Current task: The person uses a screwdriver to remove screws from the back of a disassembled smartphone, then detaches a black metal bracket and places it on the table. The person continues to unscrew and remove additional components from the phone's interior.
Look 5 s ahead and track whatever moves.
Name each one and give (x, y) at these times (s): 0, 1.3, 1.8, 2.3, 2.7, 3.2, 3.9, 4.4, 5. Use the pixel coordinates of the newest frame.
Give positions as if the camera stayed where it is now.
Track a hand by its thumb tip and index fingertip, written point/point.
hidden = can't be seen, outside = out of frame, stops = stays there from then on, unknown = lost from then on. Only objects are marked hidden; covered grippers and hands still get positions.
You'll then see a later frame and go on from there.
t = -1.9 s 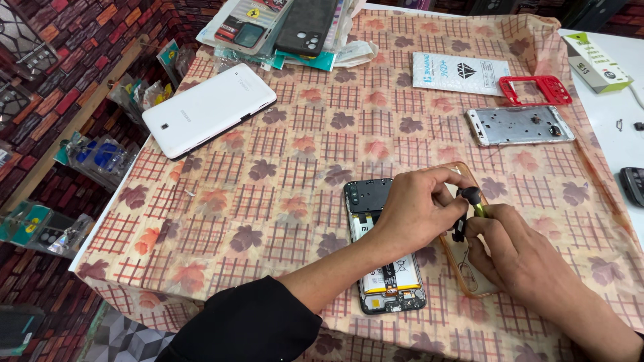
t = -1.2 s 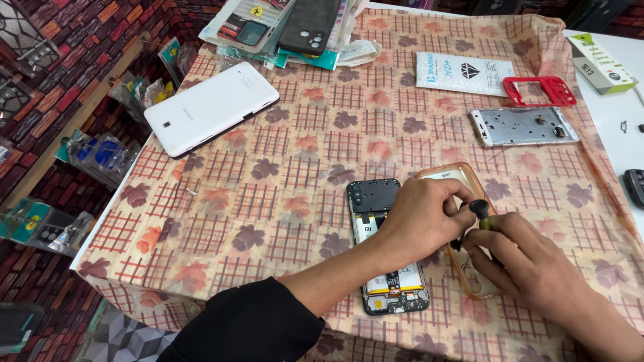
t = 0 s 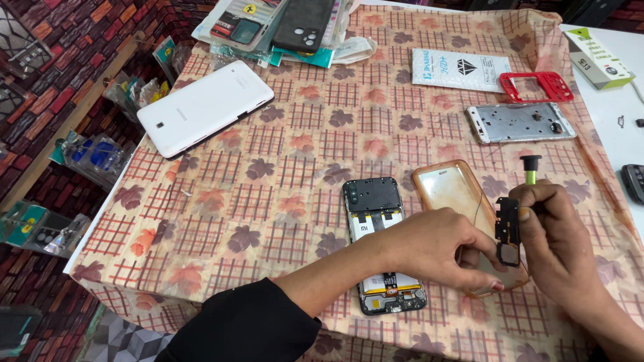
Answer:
black and green precision screwdriver: (531, 199) (518, 205) (516, 202) (512, 211) (509, 220) (526, 206) (519, 207) (506, 200) (428, 190)
narrow black speaker bracket: (508, 231) (497, 207) (506, 240) (495, 217) (484, 205) (476, 189) (376, 145) (363, 149) (347, 154)
opened smartphone with exposed battery: (384, 246) (384, 246) (384, 246) (384, 246) (384, 246) (384, 246) (384, 246) (392, 249) (390, 287)
left hand: (492, 295)/(494, 272) (478, 191)/(466, 202) (484, 267)/(473, 254) (510, 238)/(496, 204) (497, 215)/(485, 204) (487, 207)/(485, 185) (366, 139)/(365, 143) (381, 209)/(378, 178) (386, 249)/(397, 212)
right hand: (526, 212)/(521, 205) (516, 223)/(507, 217) (518, 219)/(509, 214) (488, 244)/(491, 229) (493, 239)/(500, 224) (505, 221)/(512, 207) (504, 223)/(491, 216) (498, 193)/(543, 152) (416, 211)/(445, 166)

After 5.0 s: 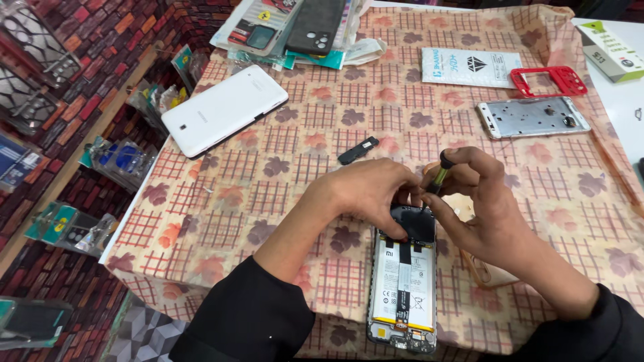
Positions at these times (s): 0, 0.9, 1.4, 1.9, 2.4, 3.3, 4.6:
black and green precision screwdriver: (438, 181) (460, 176) (449, 187) (460, 178) (458, 191) (454, 189) (442, 231)
left hand: (398, 240)/(408, 205) (400, 244)/(406, 205) (400, 243)/(411, 205) (400, 246)/(408, 205) (393, 243)/(403, 205) (391, 240)/(396, 206) (401, 243)/(393, 211)
right hand: (427, 202)/(453, 157) (457, 191)/(492, 145) (434, 201)/(483, 161) (448, 193)/(490, 147) (442, 210)/(492, 175) (442, 206)/(492, 165) (422, 247)/(463, 217)

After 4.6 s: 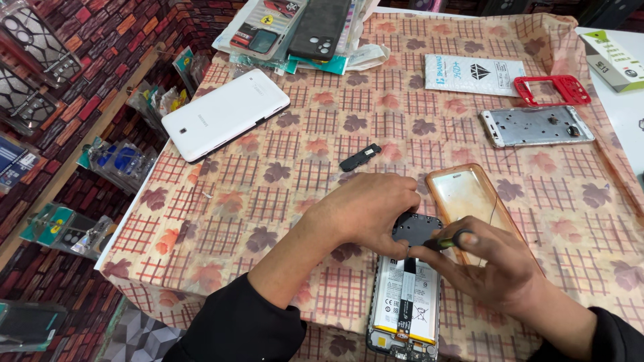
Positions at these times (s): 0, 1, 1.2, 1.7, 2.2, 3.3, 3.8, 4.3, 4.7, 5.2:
black and green precision screwdriver: (443, 243) (444, 226) (443, 227) (447, 224) (448, 228) (446, 229) (441, 218) (424, 223) (500, 201) (502, 195)
left hand: (401, 253)/(393, 220) (404, 255)/(412, 223) (403, 256)/(413, 225) (403, 256)/(412, 227) (401, 253)/(401, 225) (384, 192)/(379, 191) (385, 190)/(379, 190) (389, 187)/(386, 189) (409, 248)/(410, 240) (409, 259)/(404, 245)
right hand: (423, 258)/(465, 230) (441, 246)/(471, 208) (438, 255)/(469, 215) (449, 240)/(474, 205) (450, 249)/(484, 212) (443, 255)/(482, 208) (442, 238)/(466, 192) (429, 237)/(460, 203) (492, 212)/(560, 172) (497, 208)/(561, 171)

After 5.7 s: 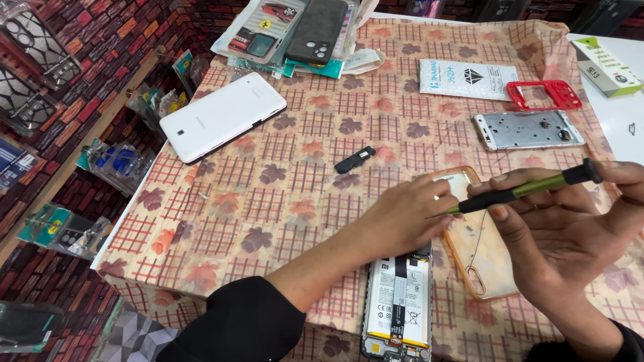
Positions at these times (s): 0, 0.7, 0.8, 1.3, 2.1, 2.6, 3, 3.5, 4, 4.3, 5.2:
black and green precision screwdriver: (515, 193) (412, 227) (409, 227) (382, 234) (397, 225) (395, 229) (398, 224) (424, 206) (443, 190) (500, 169) (412, 193)
left hand: (450, 227)/(454, 209) (394, 220)/(392, 213) (392, 218)/(391, 213) (384, 220)/(387, 212) (389, 220)/(384, 215) (382, 218)/(377, 214) (387, 221)/(379, 216) (385, 222)/(387, 212) (401, 230)/(402, 219) (439, 217)/(454, 194) (367, 244)/(376, 213)
right hand: (504, 201)/(587, 167) (411, 243)/(444, 212) (405, 245)/(438, 214) (390, 246)/(389, 230) (392, 255)/(420, 214) (390, 263)/(413, 229) (392, 254)/(419, 214) (421, 223)/(458, 184) (433, 211)/(485, 165) (476, 181)/(549, 152) (410, 211)/(444, 171)

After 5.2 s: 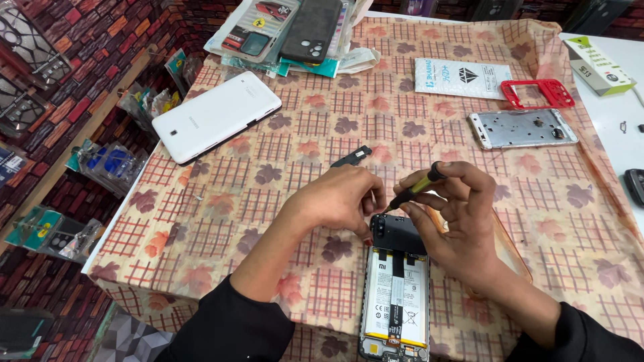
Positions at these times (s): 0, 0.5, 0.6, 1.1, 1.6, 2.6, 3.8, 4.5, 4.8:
black and green precision screwdriver: (411, 191) (398, 188) (399, 191) (399, 194) (407, 199) (402, 202) (450, 178) (465, 162) (463, 172)
black motherboard cover plate with camera lenses: (397, 233) (397, 233) (397, 233) (397, 233) (397, 233) (397, 233) (397, 233) (407, 230) (411, 238)
left hand: (365, 243)/(374, 211) (364, 241)/(372, 213) (364, 241)/(373, 213) (366, 241)/(371, 214) (371, 255)/(376, 211) (379, 253)/(374, 216) (381, 252)/(380, 214) (384, 236)/(381, 206) (396, 224)/(389, 213)
right hand: (409, 209)/(442, 169) (398, 206)/(421, 166) (393, 207)/(420, 167) (394, 213)/(422, 173) (407, 207)/(432, 180) (390, 230)/(429, 194) (448, 188)/(495, 156) (458, 164)/(501, 121) (443, 189)/(443, 169)

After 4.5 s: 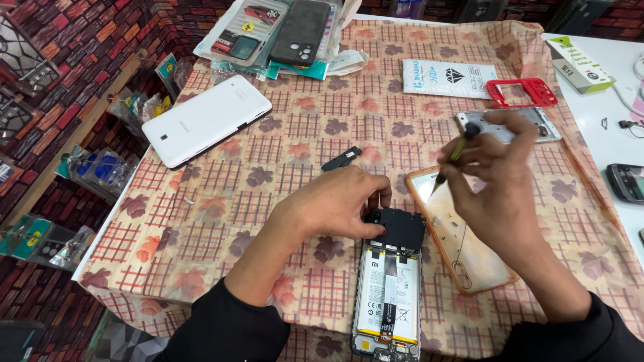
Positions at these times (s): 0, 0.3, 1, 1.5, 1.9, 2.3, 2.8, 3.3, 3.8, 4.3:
black and green precision screwdriver: (452, 161) (451, 171) (458, 157) (437, 183) (426, 213) (425, 201) (427, 198) (426, 197) (428, 198) (423, 214)
black motherboard cover plate with camera lenses: (396, 228) (400, 236) (368, 195) (345, 211) (341, 198) (337, 182) stops
left hand: (376, 235)/(371, 206) (386, 223)/(379, 212) (366, 167)/(366, 164) (361, 182)/(362, 176) (385, 226)/(385, 219) (382, 267)/(388, 247) (383, 250)/(397, 224) (384, 246)/(395, 221) (383, 247)/(389, 227) (387, 245)/(399, 213)
right hand: (446, 163)/(485, 120) (432, 187)/(432, 168) (440, 168)/(447, 155) (431, 176)/(416, 189) (412, 217)/(409, 221) (416, 199)/(410, 202) (420, 192)/(414, 213) (416, 190)/(413, 202) (425, 181)/(416, 216) (406, 225)/(402, 220)

